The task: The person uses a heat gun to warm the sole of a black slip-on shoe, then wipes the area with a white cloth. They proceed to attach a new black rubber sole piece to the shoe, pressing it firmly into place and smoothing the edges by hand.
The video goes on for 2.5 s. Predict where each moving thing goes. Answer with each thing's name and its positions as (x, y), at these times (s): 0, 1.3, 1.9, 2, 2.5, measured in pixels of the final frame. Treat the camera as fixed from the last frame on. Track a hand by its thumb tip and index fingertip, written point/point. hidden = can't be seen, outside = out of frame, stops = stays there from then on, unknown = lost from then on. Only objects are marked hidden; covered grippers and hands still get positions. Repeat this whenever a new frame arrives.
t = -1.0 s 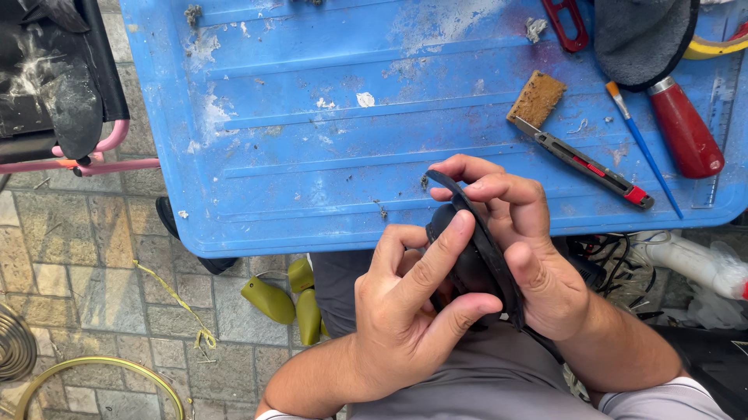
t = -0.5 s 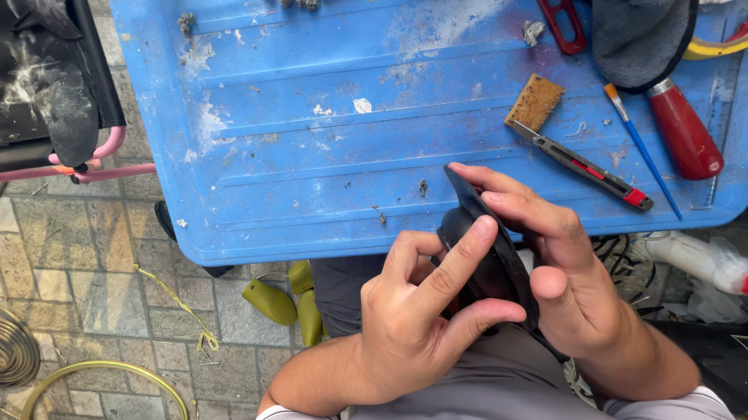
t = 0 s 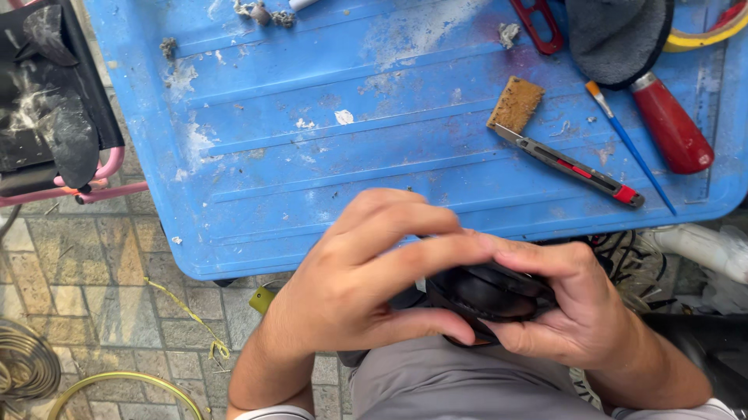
black leather loafer with rubber sole piece: (482, 294) (454, 313) (352, 387) (331, 380) (327, 361)
left hand: (464, 332)/(467, 243) (452, 366)/(452, 234) (323, 399)/(267, 325) (303, 382)/(242, 327) (253, 410)/(222, 330)
right hand: (495, 335)/(497, 251) (478, 280)/(468, 217) (400, 400)/(372, 303) (378, 411)/(348, 320) (373, 340)/(343, 300)

